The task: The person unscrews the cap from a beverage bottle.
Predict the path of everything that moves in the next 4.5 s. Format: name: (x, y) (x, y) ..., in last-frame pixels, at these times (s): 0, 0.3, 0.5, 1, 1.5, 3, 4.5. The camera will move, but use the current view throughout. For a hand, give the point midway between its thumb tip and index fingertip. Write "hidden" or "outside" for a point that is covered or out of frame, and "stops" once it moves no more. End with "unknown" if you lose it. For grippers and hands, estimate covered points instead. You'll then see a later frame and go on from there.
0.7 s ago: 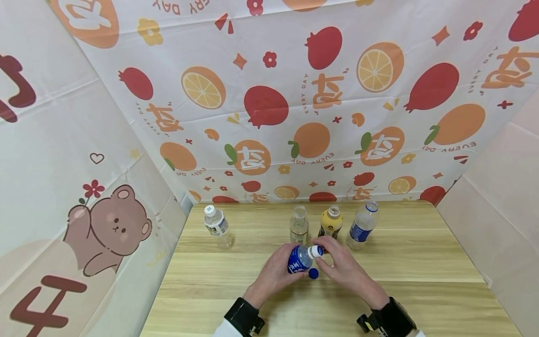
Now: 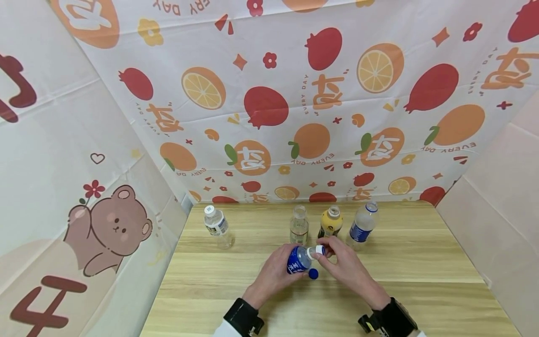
clear water bottle with blue label: (297, 260) (291, 257) (285, 253) (277, 250) (275, 250) (273, 249) (268, 220)
white bottle cap with blue top: (321, 250) (321, 249) (317, 253) (304, 261) (295, 269) (291, 273) (291, 273)
left hand: (301, 264) (293, 259) (288, 254) (280, 250) (278, 251) (275, 248) (265, 216)
right hand: (315, 254) (315, 253) (312, 257) (298, 266) (289, 276) (287, 279) (308, 271)

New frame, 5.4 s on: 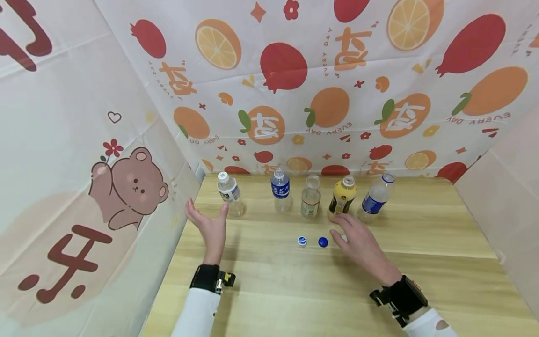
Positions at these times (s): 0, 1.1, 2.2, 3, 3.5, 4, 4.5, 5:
clear bottle with white and black label: (231, 194) (230, 193) (282, 221) (306, 228) stops
white bottle cap: (223, 176) (224, 177) (293, 209) (324, 217) (324, 218) (325, 217) (320, 218) (320, 220)
left hand: (202, 202) (220, 187) (285, 222) (310, 230) stops
right hand: (330, 228) (327, 223) (319, 216) (315, 218) (317, 222) stops

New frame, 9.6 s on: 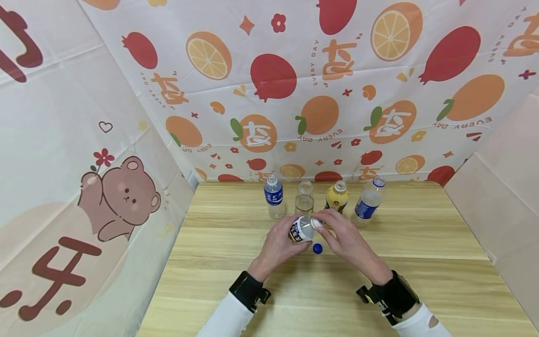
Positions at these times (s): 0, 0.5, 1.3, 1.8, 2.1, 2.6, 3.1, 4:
white bottle cap: (317, 223) (320, 222) (317, 224) (320, 222) (320, 223) (322, 222) (321, 223) (338, 223)
right hand: (313, 226) (315, 223) (312, 227) (314, 226) (314, 226) (316, 224) (317, 225) (335, 226)

